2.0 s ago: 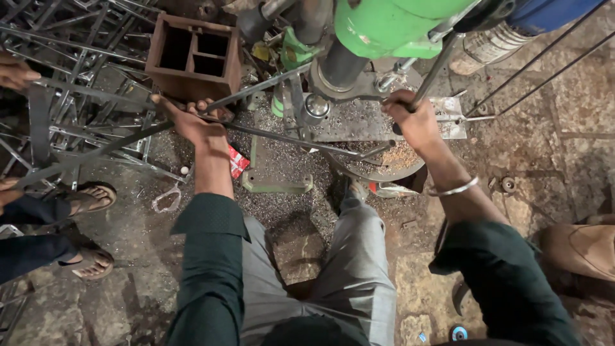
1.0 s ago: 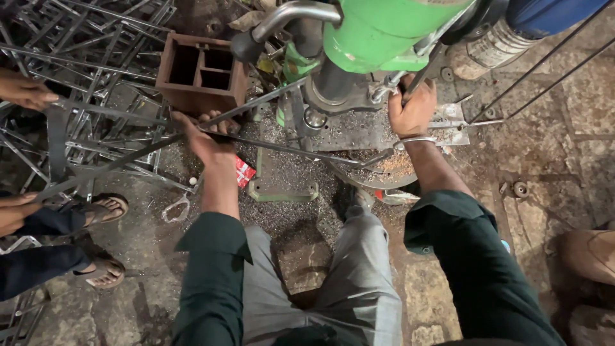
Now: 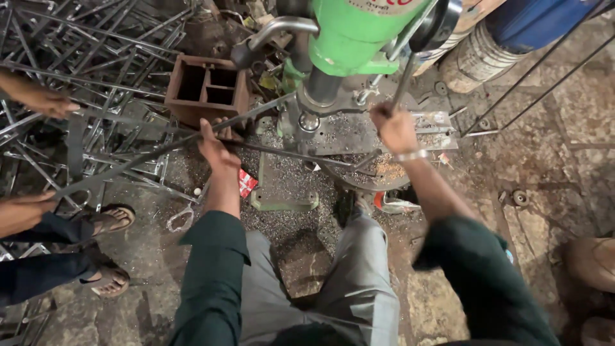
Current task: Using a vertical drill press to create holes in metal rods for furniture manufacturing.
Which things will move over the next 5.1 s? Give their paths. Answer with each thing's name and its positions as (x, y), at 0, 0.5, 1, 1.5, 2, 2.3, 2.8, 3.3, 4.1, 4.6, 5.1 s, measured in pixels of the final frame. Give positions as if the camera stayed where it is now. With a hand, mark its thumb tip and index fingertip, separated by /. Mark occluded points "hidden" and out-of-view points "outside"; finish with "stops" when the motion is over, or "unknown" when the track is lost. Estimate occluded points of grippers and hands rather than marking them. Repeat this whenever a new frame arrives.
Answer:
X-shaped metal rod frame: (202, 136) (199, 157) (62, 248) (62, 248) (62, 248) (62, 248) (62, 248) (62, 248) (62, 248) (172, 158) (176, 141)
chrome drill press feed lever: (404, 85) (467, 111) (476, 122) (492, 123) (485, 123) (487, 116) (493, 124) (495, 125) (482, 110) (453, 88) (439, 78)
left hand: (200, 121)/(214, 122) (200, 136)/(215, 137) (206, 181)/(220, 178) (131, 213)/(133, 205) (225, 217)/(227, 214) (231, 216)/(233, 213) (243, 227)/(248, 223) (216, 235)/(232, 229) (143, 193)/(170, 185) (183, 148)/(200, 138) (185, 126)/(201, 118)
right hand: (376, 113)/(374, 115) (476, 152)/(513, 103) (479, 158)/(475, 130) (486, 169)/(480, 143) (481, 171)/(473, 147) (484, 165)/(476, 139) (485, 175)/(482, 153) (484, 179)/(480, 156) (479, 164)/(475, 142) (458, 141)/(451, 128) (449, 135)/(443, 120)

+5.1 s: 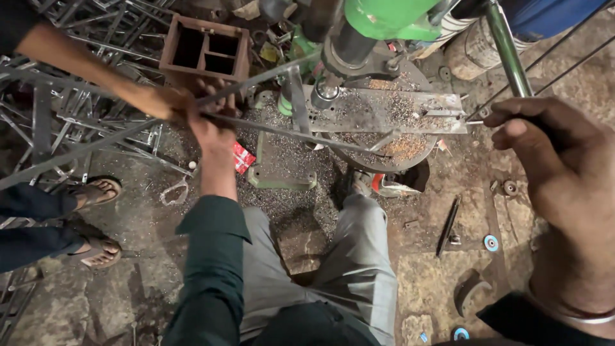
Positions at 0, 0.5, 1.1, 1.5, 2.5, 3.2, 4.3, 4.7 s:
X-shaped metal rod frame: (187, 110) (213, 127) (219, 119) (221, 115) (218, 113) (216, 109) stops
chrome drill press feed lever: (510, 58) (502, 66) (447, 68) (435, 63) (435, 65) (439, 69) stops
left hand: (181, 93)/(200, 85) (209, 114)/(221, 112) (210, 119)/(220, 125) (211, 120)/(221, 126) stops
right hand: (512, 124)/(504, 107) (497, 123)/(507, 85) (402, 107)/(401, 105) (397, 88)/(396, 96) (398, 86)/(398, 95) (401, 98)/(400, 106) stops

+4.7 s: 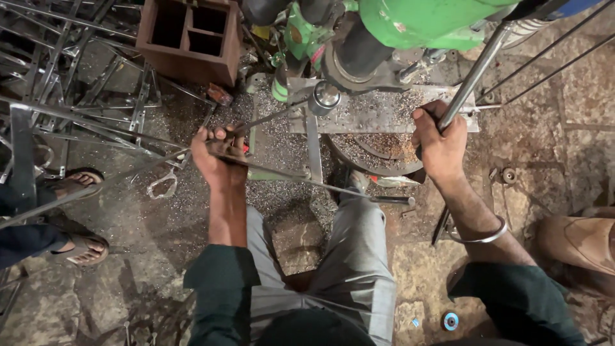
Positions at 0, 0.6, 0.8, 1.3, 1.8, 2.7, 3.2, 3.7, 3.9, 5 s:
X-shaped metal rod frame: (195, 149) (194, 148) (194, 148) (196, 147) (197, 149) (195, 150) (196, 152) (196, 144) (196, 147) (190, 127)
chrome drill press feed lever: (469, 83) (469, 80) (467, 82) (460, 72) (458, 66) (456, 64) (453, 56) (518, 127) (517, 133) (512, 115)
left hand: (199, 130)/(207, 137) (198, 130)/(206, 137) (197, 131)/(207, 136) (204, 128)/(207, 129) (190, 126)/(205, 136) (192, 131)/(205, 137) (192, 130)/(203, 136) (191, 125)/(204, 129) (194, 126)/(206, 132) (188, 107)/(199, 118)
right hand: (418, 111)/(415, 119) (417, 109)/(415, 117) (419, 110)/(415, 118) (420, 84)/(423, 93) (426, 75)/(429, 80) (429, 73)/(431, 76) (426, 69)/(431, 68) (474, 171)/(478, 167) (472, 175)/(476, 170) (475, 167)/(476, 156)

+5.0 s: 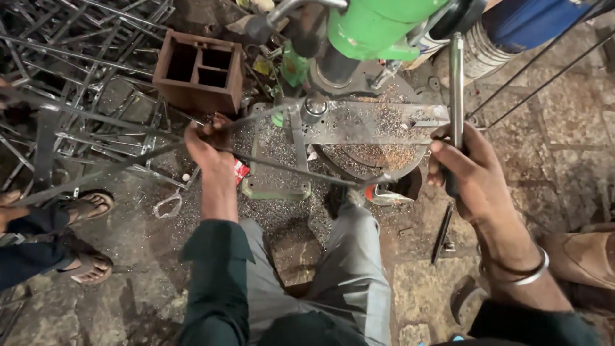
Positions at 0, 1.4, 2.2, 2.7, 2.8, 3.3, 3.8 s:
X-shaped metal rod frame: (194, 140) (199, 109) (199, 107) (200, 114) (201, 114) (203, 115) (200, 121)
chrome drill press feed lever: (456, 101) (424, 90) (420, 88) (413, 80) stops
left hand: (193, 123)/(203, 132) (195, 102)/(205, 110) (193, 96)/(202, 105) (190, 100)/(202, 109) (190, 100)/(202, 109) (189, 103)/(201, 112) (192, 109)/(204, 117)
right hand: (434, 147)/(436, 140) (394, 110)/(390, 116) (388, 109)/(380, 117) (389, 92)/(393, 98) (388, 91)/(393, 96) (387, 89)/(393, 92) (386, 84)/(389, 91)

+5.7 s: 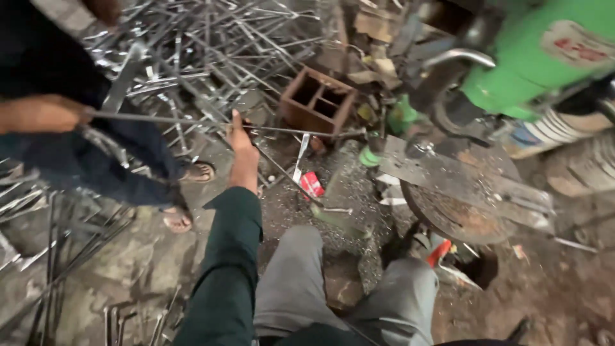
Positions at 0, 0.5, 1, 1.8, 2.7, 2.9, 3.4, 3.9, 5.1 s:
X-shaped metal rod frame: (231, 124) (165, 154) (79, 286) hidden hidden hidden hidden hidden hidden
chrome drill press feed lever: hidden hidden (567, 129) (554, 139) (554, 149) (552, 150) (553, 151) (528, 145) (526, 141)
left hand: (233, 111)/(241, 119) (181, 151)/(161, 151) (253, 190)/(253, 187) (295, 195)/(295, 198) outside outside outside (416, 257)/(399, 240) (391, 253)/(377, 241)

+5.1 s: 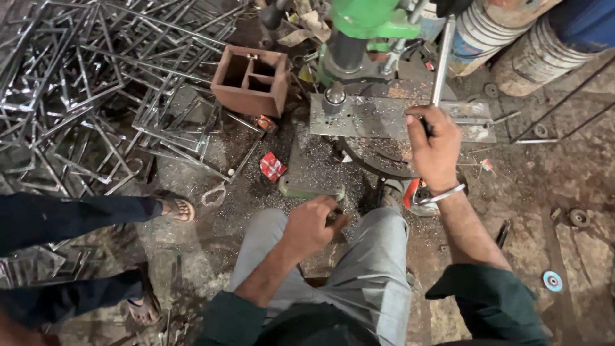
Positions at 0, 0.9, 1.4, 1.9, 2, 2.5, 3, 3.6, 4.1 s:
X-shaped metal rod frame: hidden hidden (112, 122) (112, 122) (112, 122) (186, 116) (218, 118) (219, 119) (221, 125)
chrome drill press feed lever: (442, 67) (439, 68) (444, 67) (441, 69) (441, 68) (431, 58) (419, 56) (421, 59) (424, 62)
left hand: (350, 218)/(337, 210) (352, 214)/(337, 208) (339, 212)/(329, 205) (184, 185)/(189, 187) (173, 171)/(182, 175) (167, 105)/(191, 102) (207, 108)/(219, 113) (212, 113)/(221, 122) (212, 117)/(223, 127)
right hand: (409, 119)/(411, 114) (407, 118)/(407, 114) (411, 118)/(412, 114) (412, 120)/(413, 117) (409, 119)/(410, 115) (404, 111)/(402, 107) (397, 98)/(421, 65) (388, 99)/(396, 103) (391, 100)/(400, 102)

